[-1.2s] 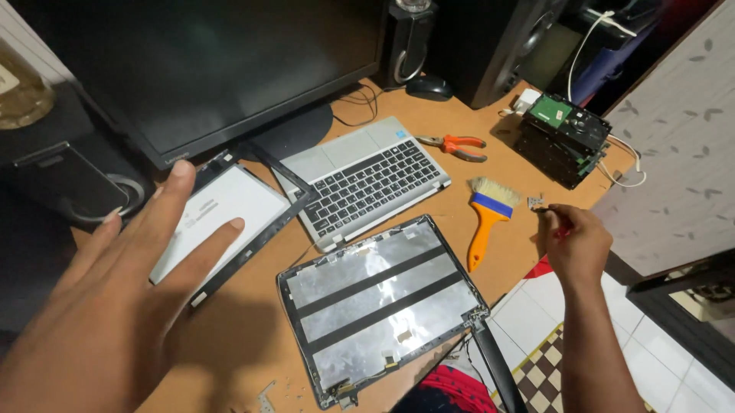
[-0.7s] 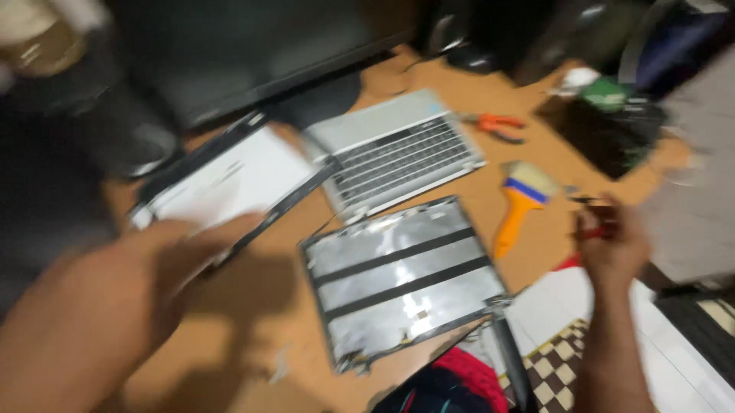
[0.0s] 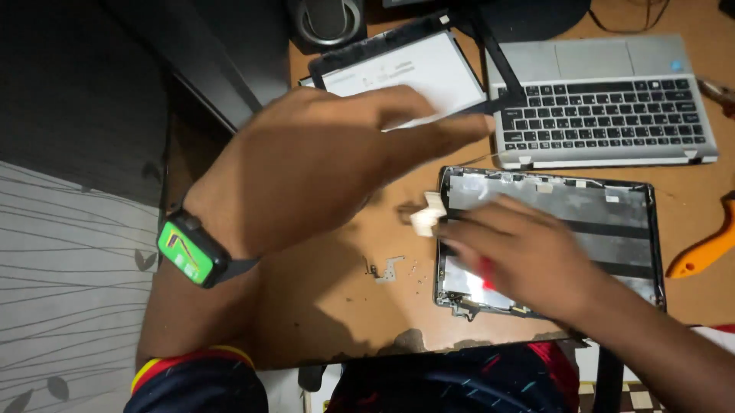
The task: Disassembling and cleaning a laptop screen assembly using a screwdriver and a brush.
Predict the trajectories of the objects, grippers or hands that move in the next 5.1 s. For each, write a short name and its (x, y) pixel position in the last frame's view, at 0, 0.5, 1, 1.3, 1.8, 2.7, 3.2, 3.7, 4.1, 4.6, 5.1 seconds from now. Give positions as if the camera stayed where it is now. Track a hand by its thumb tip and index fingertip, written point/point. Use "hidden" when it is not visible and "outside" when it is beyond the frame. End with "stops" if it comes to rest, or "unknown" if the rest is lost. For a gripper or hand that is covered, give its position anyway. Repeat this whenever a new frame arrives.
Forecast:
orange-handled paintbrush: (714, 243) (714, 243) (734, 224) outside outside outside outside (725, 179) (715, 221) outside outside
small metal laptop hinge: (423, 215) (403, 211) stops
small metal laptop hinge: (385, 270) (385, 270) (385, 270) (383, 264) (465, 209) outside (680, 93) (724, 191) outside (703, 128) (690, 124)
red-handled screwdriver: (487, 273) (589, 276) (680, 288) (731, 294) outside outside outside outside outside outside outside
left hand: (345, 130)/(480, 119) (384, 207)/(370, 225) (365, 263)/(357, 255) (364, 259)/(361, 267) (443, 216)/(447, 217) (727, 135)/outside (677, 128)/(675, 129) outside outside (688, 135)/(673, 154) (676, 121)/(664, 138)
right hand: (458, 245)/(441, 237) (567, 246)/(536, 235) (717, 268)/(695, 235) (714, 264)/(721, 243) outside outside outside outside outside outside outside

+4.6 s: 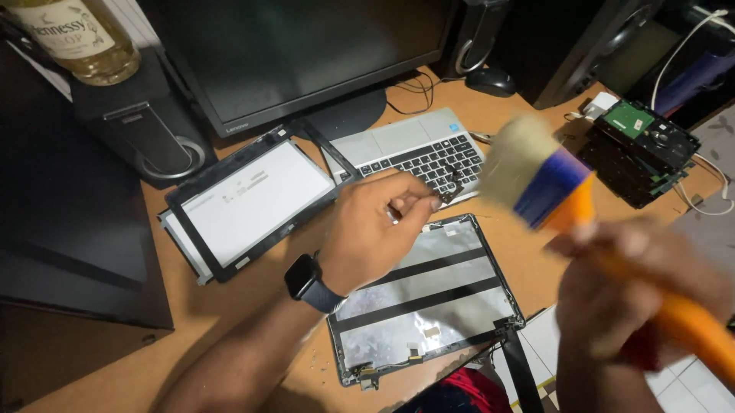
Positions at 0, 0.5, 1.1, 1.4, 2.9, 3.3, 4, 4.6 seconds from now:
orange-handled paintbrush: (586, 224) (566, 178) (570, 165) (509, 226) (535, 203) (537, 208) (538, 212) (541, 203)
small metal laptop hinge: (449, 186) (439, 186) (438, 197) (437, 204) hidden (243, 323) (244, 326) (248, 311)
red-handled screwdriver: (643, 348) (584, 247) (592, 222) (571, 295) (553, 260) (553, 265) (556, 268) (567, 256)
left hand: (430, 199)/(430, 213) (419, 193)/(419, 204) (412, 196)/(415, 213) (421, 199)/(414, 220) (219, 304)/(226, 326) (218, 323)/(244, 332) (233, 330)/(248, 323) (244, 327)/(249, 311)
right hand: (645, 297)/(640, 248) (571, 203)/(562, 191) (584, 184)/(561, 171) (512, 257)/(492, 241) (532, 265)/(512, 217) (535, 268)/(514, 218) (536, 260)/(519, 218) (535, 252)/(518, 222)

